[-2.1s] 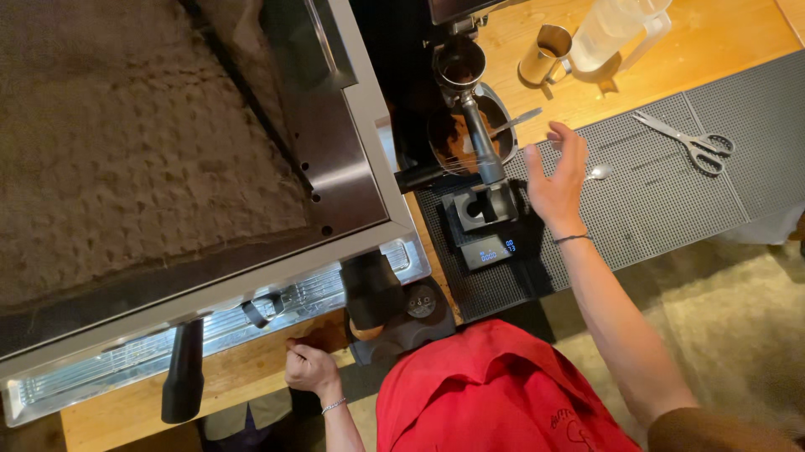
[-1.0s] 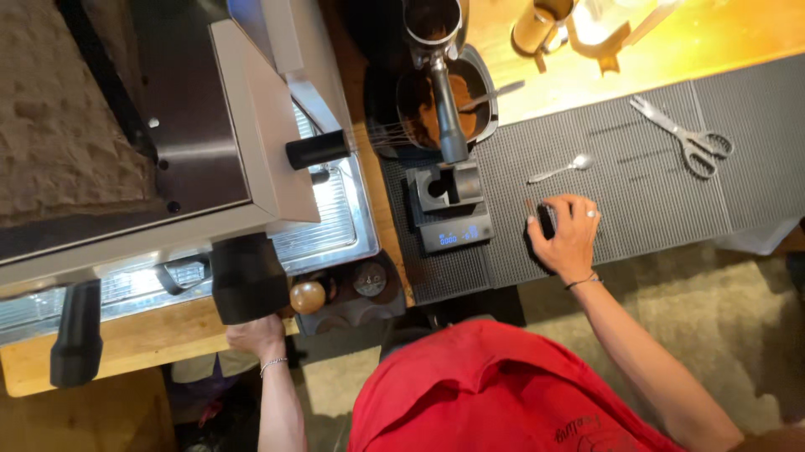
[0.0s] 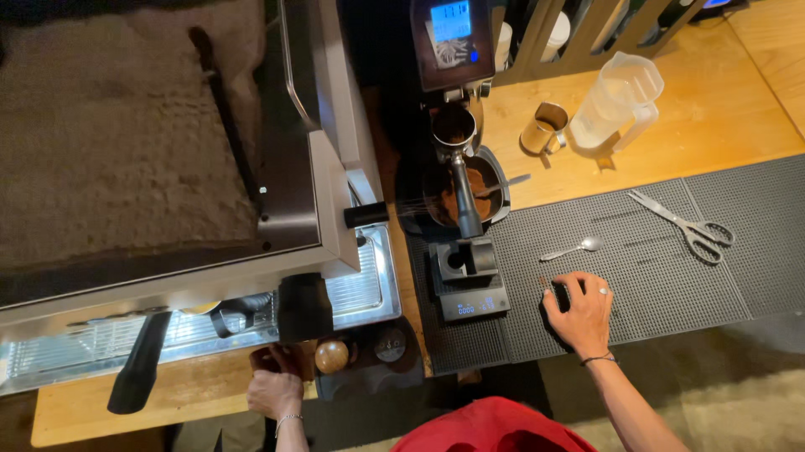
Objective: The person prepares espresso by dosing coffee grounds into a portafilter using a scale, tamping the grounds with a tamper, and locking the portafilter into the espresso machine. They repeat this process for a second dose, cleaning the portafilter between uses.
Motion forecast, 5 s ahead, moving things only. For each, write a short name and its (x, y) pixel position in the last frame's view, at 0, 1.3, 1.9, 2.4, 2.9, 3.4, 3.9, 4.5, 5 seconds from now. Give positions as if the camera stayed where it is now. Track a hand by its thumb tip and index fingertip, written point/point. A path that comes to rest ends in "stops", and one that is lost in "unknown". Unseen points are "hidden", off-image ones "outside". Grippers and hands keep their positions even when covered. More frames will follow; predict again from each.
left hand: (274, 343)/(275, 379) (272, 342)/(275, 374) (271, 342)/(272, 358) stops

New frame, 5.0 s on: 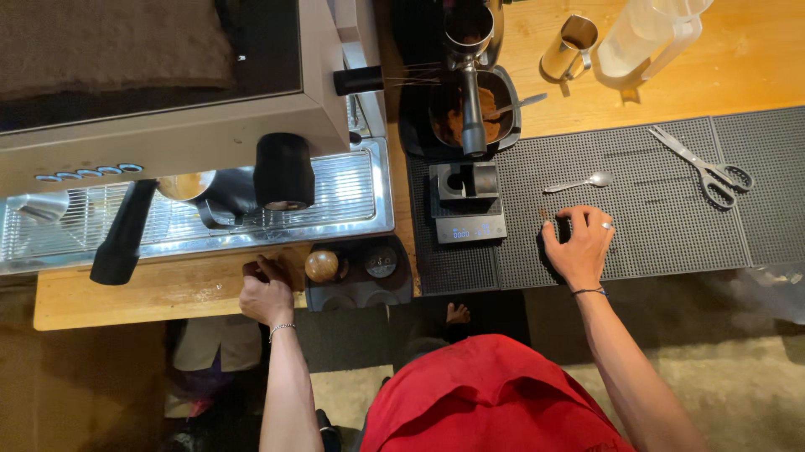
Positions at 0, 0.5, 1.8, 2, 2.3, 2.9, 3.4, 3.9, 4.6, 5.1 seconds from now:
left hand: (259, 255)/(263, 268) (259, 258)/(264, 273) (433, 271)/(433, 273) (428, 264)/(427, 265) (431, 268)/(431, 274) (431, 264)/(427, 280) stops

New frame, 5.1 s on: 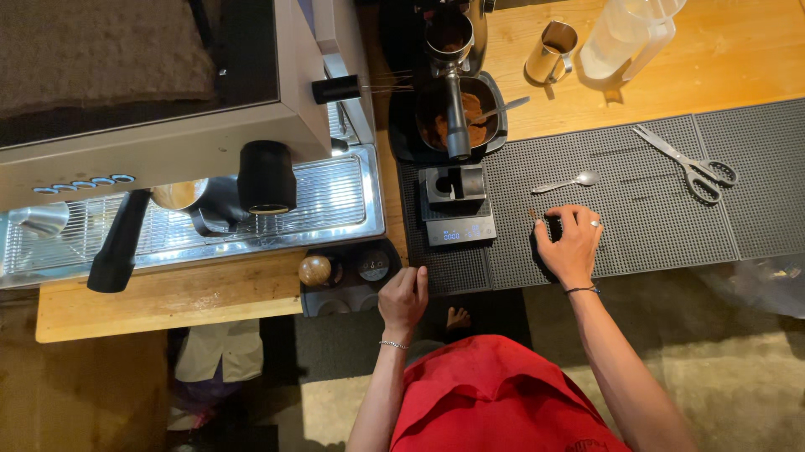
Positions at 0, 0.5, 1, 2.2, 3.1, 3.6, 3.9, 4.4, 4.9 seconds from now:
right hand: (541, 223)/(549, 220) (542, 223)/(549, 221) (542, 223)/(549, 220) (542, 222)/(549, 221) (542, 223)/(549, 220) (541, 222)/(549, 221) (541, 222)/(549, 221) (543, 216)/(550, 214) (441, 119)/(456, 117)

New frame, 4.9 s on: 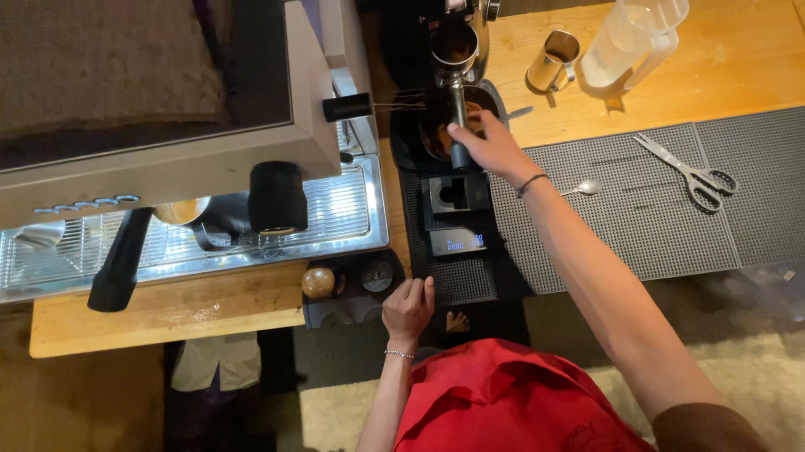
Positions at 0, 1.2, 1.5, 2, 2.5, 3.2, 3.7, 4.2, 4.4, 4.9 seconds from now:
black-handled steel portafilter: (458, 95) (463, 94) (475, 100) (497, 181) (483, 195) (492, 193) (489, 194) (482, 203) (440, 278) (403, 349)
metal dosing ring: (454, 44) (455, 45) (460, 61) (465, 164) (450, 196) (451, 194) (451, 194) (446, 191) (412, 254) (392, 321)
left hand: (429, 278)/(422, 298) (430, 278)/(421, 299) (430, 278)/(423, 299) (429, 278)/(421, 298) (430, 279)/(421, 297) (429, 279)/(418, 295) (436, 284)/(423, 298) (438, 296)/(426, 304) (431, 344)/(422, 346) (376, 389)/(379, 383)
right hand: (447, 127)/(462, 125) (460, 117)/(458, 122) (476, 130)/(479, 138) (510, 180)/(514, 195) (494, 189)/(492, 194) (509, 128)/(515, 135) (511, 209)/(516, 196) (481, 223)/(486, 214) (435, 300)/(450, 284) (399, 358)/(411, 351)

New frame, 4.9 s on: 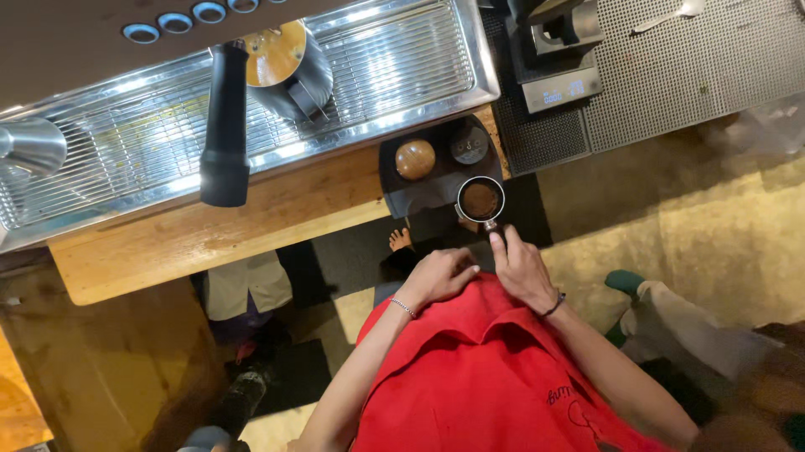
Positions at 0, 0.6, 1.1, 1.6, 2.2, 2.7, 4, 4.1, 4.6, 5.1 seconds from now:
metal dosing ring: (481, 198) (480, 200) (522, 177) (475, 162) (519, 146) (526, 153) stops
round black coffee distributor: (469, 144) (469, 144) (469, 144) (469, 144) (481, 198) (464, 210) (470, 146) stops
wooden-handled tamper: (415, 158) (415, 158) (415, 158) (415, 158) (415, 158) (415, 158) (476, 201) (470, 196) (456, 189) (417, 158)
left hand: (480, 267)/(476, 262) (512, 257)/(514, 263) (514, 248)/(512, 263) (514, 248)/(511, 265) (511, 247)/(507, 266) (511, 249)/(508, 268) (514, 254)/(512, 269) (513, 255)/(510, 268) (512, 252)/(508, 264) (514, 268)/(499, 252)
right hand: (495, 235)/(498, 227) (470, 234)/(473, 181) (499, 209)/(521, 155) (464, 190)/(454, 152) (469, 171)/(496, 173) (458, 222)/(456, 176) (463, 209)/(464, 208) (462, 208)/(462, 207) (452, 201)/(441, 188) (482, 213)/(505, 204)

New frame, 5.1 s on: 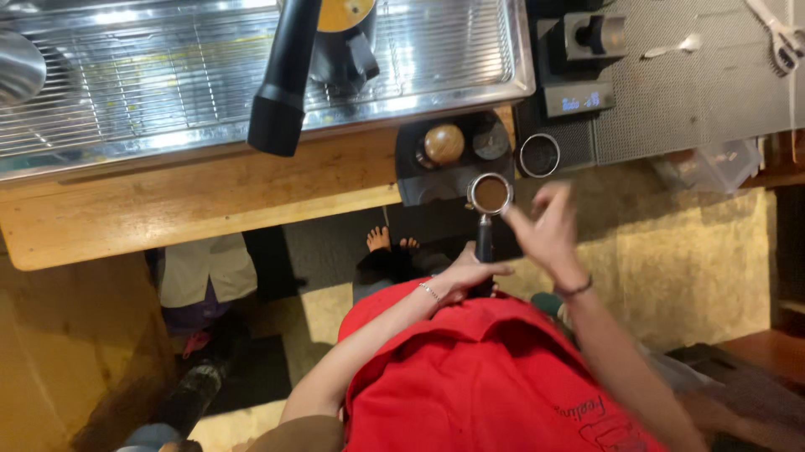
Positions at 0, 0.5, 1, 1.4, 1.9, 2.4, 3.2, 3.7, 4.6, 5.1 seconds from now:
black-handled steel portafilter: (485, 226) (466, 264) (375, 280) (275, 303) (24, 99) outside outside stops
steel pitcher of espresso: (342, 35) (342, 35) (342, 35) (342, 35) (342, 35) (342, 35) (317, 36) (251, 43) outside outside
left hand: (515, 264)/(497, 248) (482, 256)/(438, 203) (382, 254)/(369, 242) (219, 254)/(211, 248) (117, 264)/(121, 289) outside outside outside outside (29, 270)/(52, 257)
right hand: (497, 204)/(521, 197) (459, 299)/(458, 293) (394, 318)/(392, 308) (305, 329)/(306, 327) (8, 139)/(37, 123) outside (348, 94)/(359, 50) (293, 77)/(307, 44) (180, 126)/(171, 102) (268, 19)/(294, 61)

